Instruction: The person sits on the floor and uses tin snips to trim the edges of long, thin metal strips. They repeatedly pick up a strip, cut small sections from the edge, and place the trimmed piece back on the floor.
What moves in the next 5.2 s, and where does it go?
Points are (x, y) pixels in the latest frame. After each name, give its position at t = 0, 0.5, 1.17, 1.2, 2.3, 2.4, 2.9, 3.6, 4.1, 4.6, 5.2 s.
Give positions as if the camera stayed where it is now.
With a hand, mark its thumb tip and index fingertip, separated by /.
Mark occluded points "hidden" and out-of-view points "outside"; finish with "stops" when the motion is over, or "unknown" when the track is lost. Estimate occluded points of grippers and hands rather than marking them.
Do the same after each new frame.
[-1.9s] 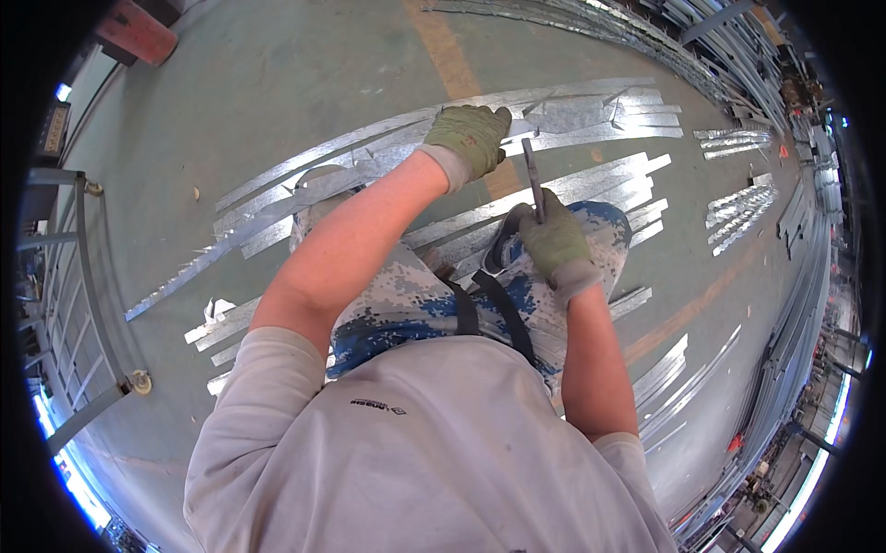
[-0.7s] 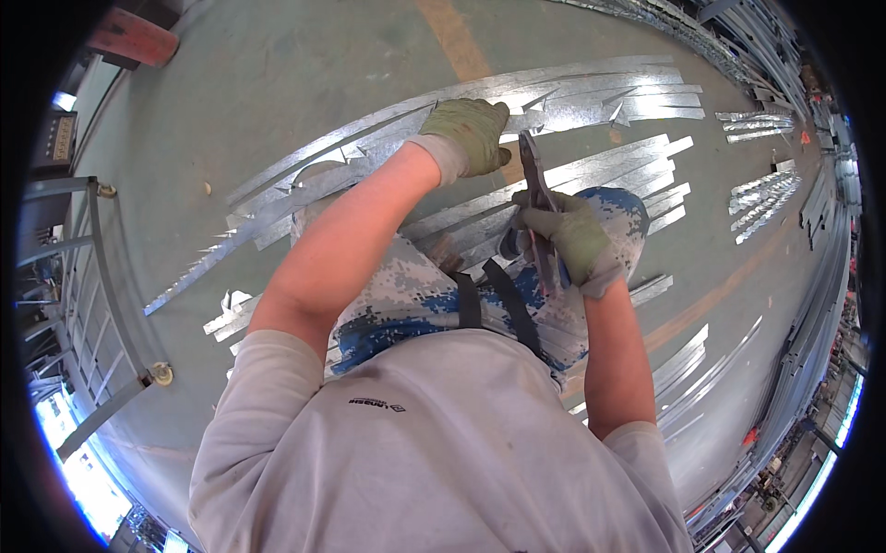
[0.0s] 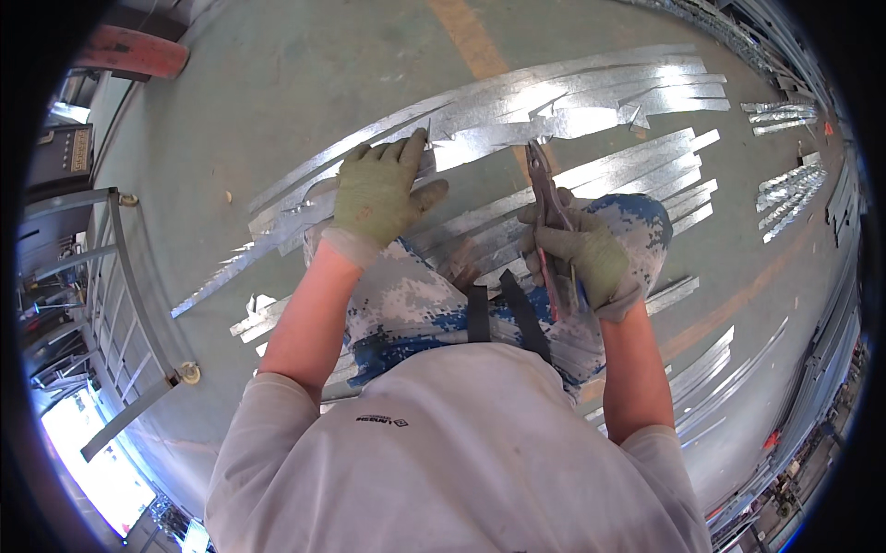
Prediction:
pliers with red and blue-yellow handles: (550, 210) (552, 212) (545, 200) (544, 199) (545, 191) (543, 189) (681, 162) (605, 201) (599, 191) stops
long metal strip with cut barbs: (419, 162) (426, 159) (391, 157) (385, 163) (339, 184) (346, 186) (438, 125) (471, 141) (467, 141) stops
left hand: (432, 178)/(415, 130) (435, 180)/(423, 161) (408, 177)/(389, 131) (398, 180)/(379, 136) (320, 203)/(320, 191) (322, 202)/(322, 195) (380, 183)/(365, 162) (409, 180)/(377, 160) stops
right hand: (538, 231)/(525, 222) (548, 231)/(515, 219) (536, 224)/(514, 206) (537, 224)/(515, 205) (540, 223)/(522, 198) (540, 222)/(521, 198) (670, 190)/(643, 151) (588, 209)/(586, 208) (580, 199)/(585, 196) (581, 197)/(582, 193) (580, 199)/(579, 201)

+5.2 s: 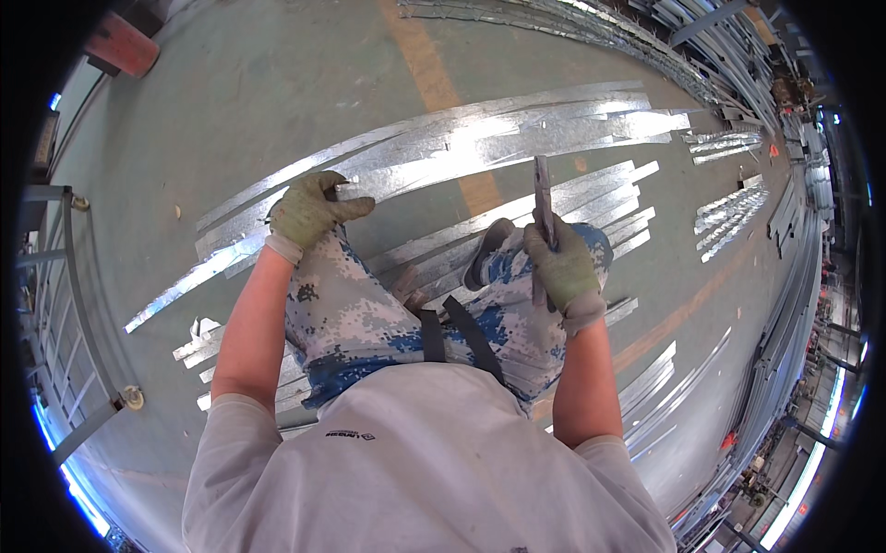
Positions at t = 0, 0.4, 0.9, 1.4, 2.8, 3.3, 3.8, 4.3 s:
pliers with red and blue-yellow handles: (545, 216) (545, 211) (542, 214) (537, 213) (532, 214) (523, 204) (527, 194) (529, 219)
long metal strip with cut barbs: (421, 171) (420, 171) (422, 173) (419, 177) (413, 181) (400, 177) (400, 170) (396, 169)
left hand: (367, 207)/(339, 187) (367, 208)/(340, 187) (370, 209)/(341, 188) (379, 205)/(348, 188) (499, 154)/(517, 181) (495, 157)/(502, 173) (474, 137)/(493, 157) (461, 126)/(480, 137)
right hand: (529, 225)/(527, 227) (527, 221)/(529, 217) (523, 230)/(529, 215) (516, 229)/(541, 217) (516, 235)/(537, 227) (518, 227)/(538, 211) (516, 230)/(545, 199) (522, 240)/(524, 219)

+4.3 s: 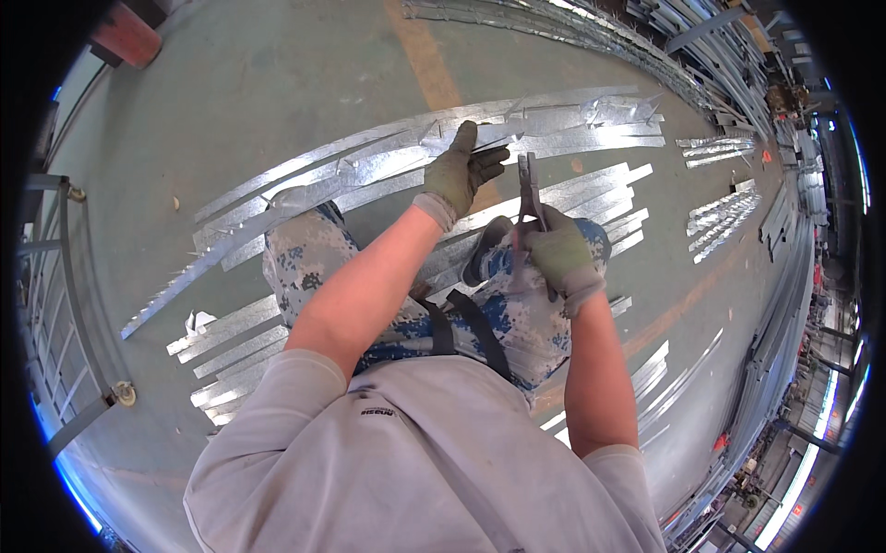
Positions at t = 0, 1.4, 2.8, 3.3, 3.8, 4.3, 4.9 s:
pliers with red and blue-yellow handles: (532, 213) (508, 215) (523, 200) (529, 197) (530, 201) (532, 202) (526, 197)
long metal strip with cut barbs: (404, 160) (404, 155) (402, 158) (410, 155) (411, 156) (406, 155) (367, 165)
left hand: (469, 121)/(487, 132) (456, 120)/(488, 133) (452, 118)/(491, 124) (450, 117)/(492, 120) (453, 122)/(490, 126) (459, 126)/(485, 128) (386, 149)/(409, 139)
right hand: (525, 232)/(527, 213) (491, 255)/(493, 248) (511, 235)/(518, 225) (522, 236)/(522, 238) (532, 235)/(507, 225) (532, 234)/(506, 223) (518, 242)/(503, 220)

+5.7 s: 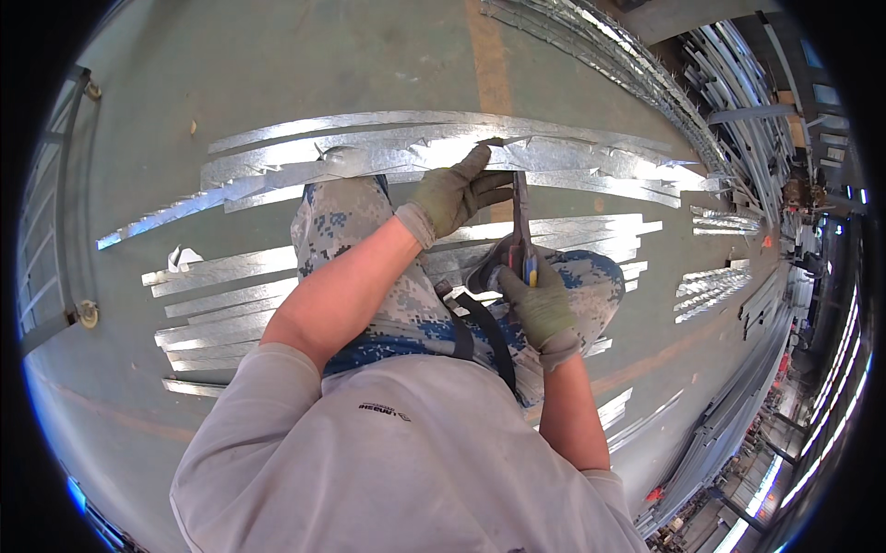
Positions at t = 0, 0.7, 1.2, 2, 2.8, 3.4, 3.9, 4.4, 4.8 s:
pliers with red and blue-yellow handles: (522, 235) (515, 233) (510, 229) (514, 223) (535, 211) (532, 234) (507, 223) stops
long metal strip with cut barbs: (422, 155) (417, 157) (417, 160) (414, 159) (416, 149) (413, 149) (404, 153) stops
left hand: (478, 148)/(498, 149) (482, 151)/(500, 151) (482, 151)/(495, 154) (483, 157)/(493, 158) (457, 132)/(479, 128) (445, 128)/(472, 126) (450, 132)/(474, 130) (437, 127)/(473, 129) (431, 131)/(468, 130)
right hand: (501, 269)/(508, 258) (486, 272)/(493, 244) (490, 266)/(521, 228) (503, 263)/(537, 226) (534, 245)/(565, 203) (525, 280)/(541, 235) (500, 267)/(512, 219) (492, 260)/(503, 225) (494, 267)/(495, 241)

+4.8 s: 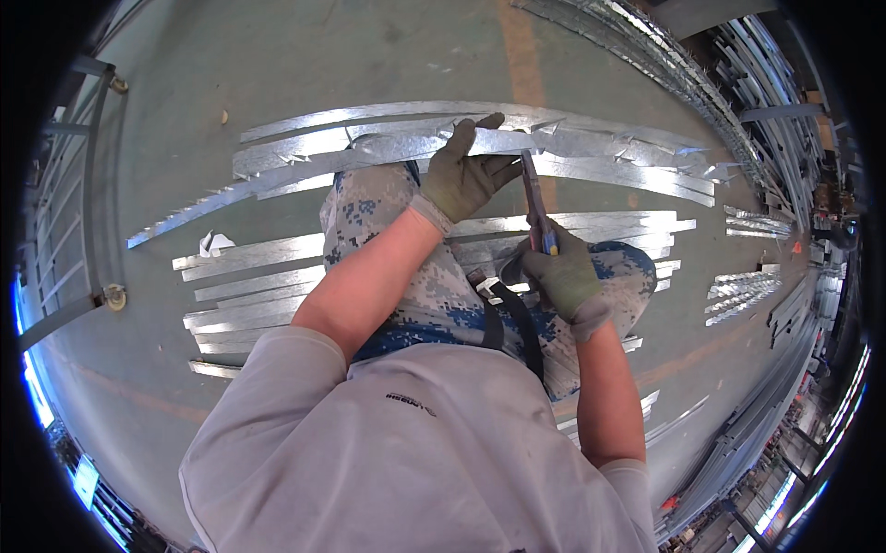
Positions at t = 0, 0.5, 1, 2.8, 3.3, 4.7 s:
pliers with red and blue-yellow handles: (539, 213) (540, 213) (541, 210) (570, 214) (565, 210) (557, 200)
long metal strip with cut barbs: (429, 144) (437, 143) (434, 142) (471, 131) (463, 133) (446, 134)
left hand: (463, 119)/(500, 118) (463, 122)/(497, 116) (461, 123)/(495, 115) (517, 122)/(536, 114) (523, 126)/(541, 115) (528, 129)/(534, 146)
right hand: (525, 257)/(527, 231) (532, 262)/(516, 227) (537, 263)/(510, 219) (550, 248)/(551, 231) (547, 247)/(551, 221) (550, 236)/(578, 194)

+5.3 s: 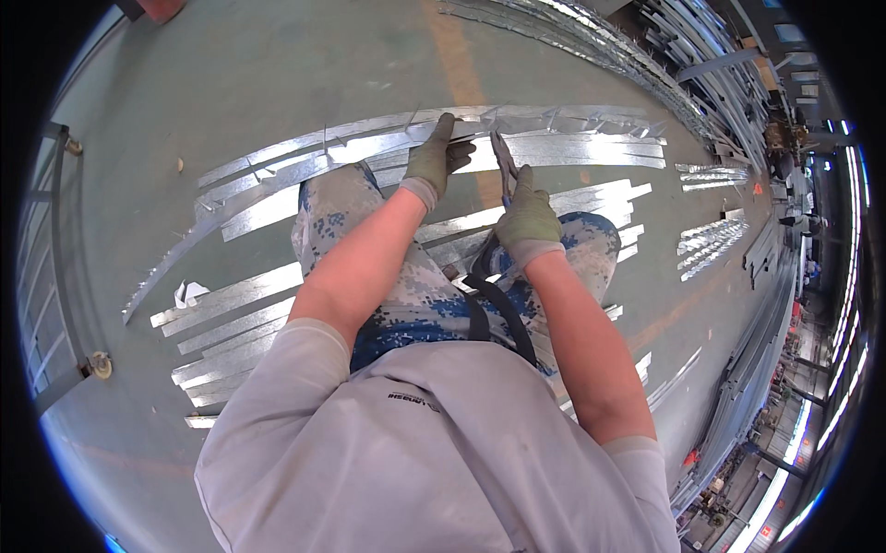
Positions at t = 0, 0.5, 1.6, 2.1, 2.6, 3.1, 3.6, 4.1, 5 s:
pliers with red and blue-yellow handles: (509, 181) (514, 204) (497, 176) (498, 175) (504, 179) (506, 181) (509, 180) (502, 209) (493, 220)
long metal strip with cut barbs: (396, 141) (395, 139) (395, 136) (399, 134) (409, 133) (411, 132) (413, 129) (413, 131) (422, 129)
left hand: (449, 119)/(462, 128) (437, 115)/(458, 118) (430, 109)/(452, 105) (429, 108)/(452, 104) (426, 111)/(452, 107) (428, 112)/(450, 107) (430, 114)/(450, 108) (427, 116)/(450, 107) (419, 116)/(445, 107)
right hand: (512, 213)/(529, 169) (509, 235)/(513, 208) (492, 207)/(495, 175) (490, 201)/(493, 178) (505, 204)/(489, 185) (513, 206)/(484, 187) (517, 208)/(485, 185) (499, 237)/(483, 209) (488, 237)/(480, 216)

